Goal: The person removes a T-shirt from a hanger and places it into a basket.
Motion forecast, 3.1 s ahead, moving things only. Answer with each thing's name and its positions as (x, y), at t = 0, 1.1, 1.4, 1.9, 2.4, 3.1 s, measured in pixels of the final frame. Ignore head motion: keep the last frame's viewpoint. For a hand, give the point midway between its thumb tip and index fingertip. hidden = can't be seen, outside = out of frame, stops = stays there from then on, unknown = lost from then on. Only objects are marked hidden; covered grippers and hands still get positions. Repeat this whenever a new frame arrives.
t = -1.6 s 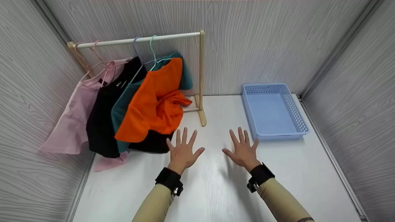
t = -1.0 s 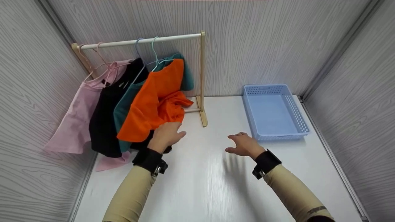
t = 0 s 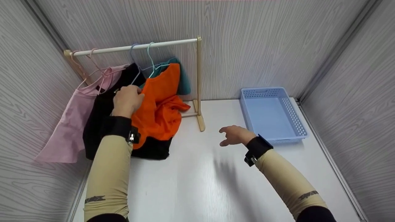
orange T-shirt: (159, 108) (151, 115) (171, 120) (204, 130) (204, 138) (203, 139)
mint green hanger: (154, 68) (154, 87) (181, 99) (211, 106) (205, 116) (190, 116)
left hand: (140, 90) (124, 100) (147, 104) (181, 110) (203, 111) (184, 112)
right hand: (217, 135) (221, 133) (221, 115) (240, 115) (231, 122) (242, 126)

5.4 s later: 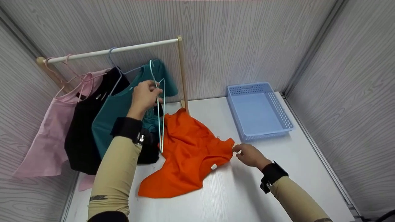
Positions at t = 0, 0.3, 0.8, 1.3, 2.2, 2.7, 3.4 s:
orange T-shirt: (186, 154) (186, 154) (186, 154) (186, 154) (185, 155) (191, 157) (207, 153)
mint green hanger: (160, 105) (164, 87) (172, 79) stops
left hand: (158, 84) (159, 64) (167, 57) (165, 67) (163, 140) (165, 145) (165, 146)
right hand: (232, 150) (234, 150) (231, 151) (225, 153) (189, 156) (201, 159) (221, 140)

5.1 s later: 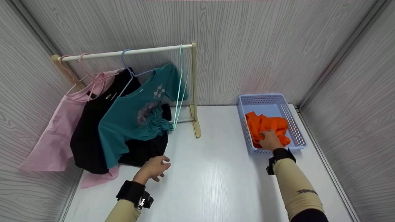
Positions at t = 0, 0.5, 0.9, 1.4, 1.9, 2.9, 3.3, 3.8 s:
orange T-shirt: (267, 127) (265, 134) (264, 138) stops
teal T-shirt: (137, 112) (137, 112) (137, 112) (137, 112) (140, 111) (138, 110) (137, 128) (148, 145)
blue hanger: (133, 77) (133, 77) (133, 77) (133, 77) (134, 77) (128, 70) (125, 98) (148, 129)
left hand: (168, 160) (170, 159) (161, 143) (129, 112) (115, 103) (107, 94) (104, 112) (124, 133)
right hand: (259, 133) (251, 145) (250, 138) (231, 146) (227, 156) (224, 162) (224, 162) (223, 149)

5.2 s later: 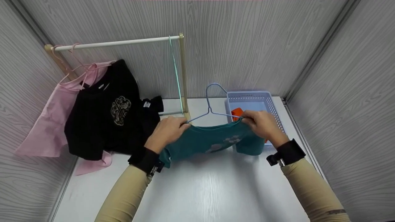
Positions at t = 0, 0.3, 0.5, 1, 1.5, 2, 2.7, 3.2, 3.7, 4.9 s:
teal T-shirt: (210, 139) (204, 151) (200, 149) (211, 150) (207, 148) (202, 151) (186, 160) (193, 159) (196, 160) (190, 167)
blue hanger: (210, 113) (200, 125) (199, 126) (201, 131) (195, 127) (197, 124) (204, 122) (202, 123) (200, 122) (145, 137)
left hand: (184, 125) (191, 129) (192, 128) (193, 131) (182, 130) (185, 128) (198, 124) (199, 120) (198, 118) (137, 135)
right hand: (238, 117) (230, 123) (227, 126) (241, 131) (243, 130) (231, 129) (189, 148) (182, 162) (180, 172) (213, 155)

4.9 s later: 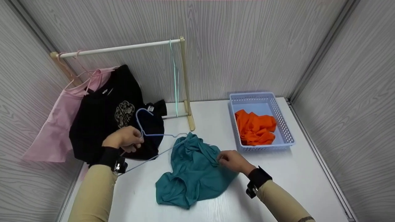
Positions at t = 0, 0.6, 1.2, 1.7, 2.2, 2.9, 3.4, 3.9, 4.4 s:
teal T-shirt: (193, 171) (193, 171) (193, 171) (193, 171) (193, 170) (197, 176) (206, 173) (226, 136) (259, 108)
blue hanger: (148, 141) (143, 102) (156, 79) (165, 82) (156, 80) stops
left hand: (140, 139) (144, 88) (155, 63) (162, 71) (142, 106) (157, 142) (161, 146) (163, 147) (160, 151)
right hand: (217, 157) (218, 156) (218, 157) (214, 159) (196, 153) (191, 173) (206, 162) (225, 123) (260, 100)

